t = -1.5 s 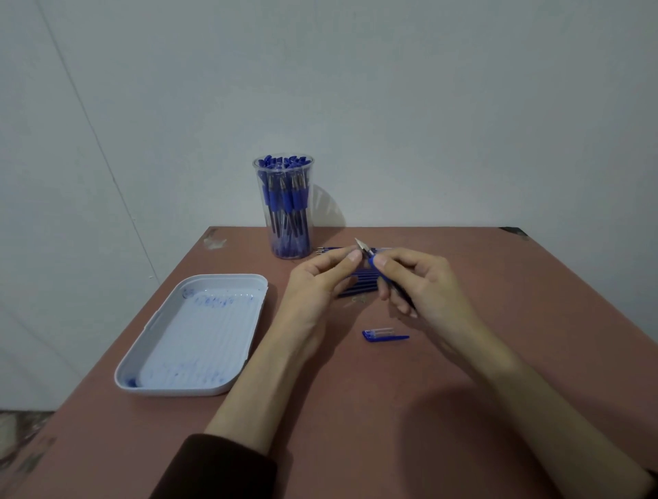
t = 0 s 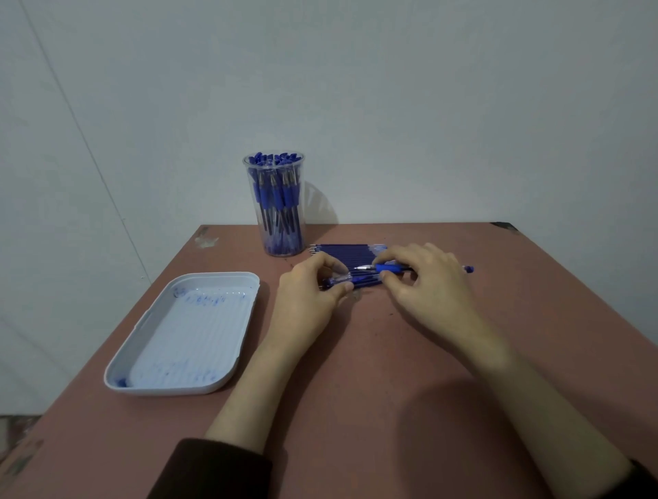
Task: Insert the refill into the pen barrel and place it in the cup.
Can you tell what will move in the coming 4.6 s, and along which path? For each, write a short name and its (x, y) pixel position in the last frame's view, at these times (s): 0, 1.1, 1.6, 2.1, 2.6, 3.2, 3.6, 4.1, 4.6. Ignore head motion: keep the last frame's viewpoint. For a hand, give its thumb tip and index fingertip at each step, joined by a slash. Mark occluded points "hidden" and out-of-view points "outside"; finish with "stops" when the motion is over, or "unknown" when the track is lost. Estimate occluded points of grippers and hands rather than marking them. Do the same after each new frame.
blue ballpoint pen: (413, 269) (411, 281) (343, 238) (255, 113) (272, 182) hidden hidden hidden hidden
clear and blue pen cap: (340, 280) (368, 280) (303, 215) (241, 63) (267, 142) hidden hidden hidden hidden
white plastic tray: (187, 332) (187, 332) (187, 332) (187, 332) (187, 332) (187, 332) (187, 332) (218, 328) (236, 312)
clear cup of blue pens: (278, 205) (278, 205) (278, 205) (278, 205) (278, 205) (273, 208) (261, 212) stops
left hand: (350, 282)/(347, 272) (374, 289)/(382, 271) (320, 220)/(313, 211) (245, 73)/(239, 53) (277, 134)/(269, 131) (293, 187)/(259, 158) (229, 232)/(188, 193) (202, 278)/(215, 264) (212, 271)/(228, 262)
right hand: (383, 267)/(372, 263) (359, 275)/(376, 277) (372, 248)/(376, 219) (346, 273)/(345, 250) (345, 274)/(341, 253) (349, 271)/(346, 253) (355, 266)/(358, 257) (387, 283)/(371, 288) (363, 294)/(343, 283)

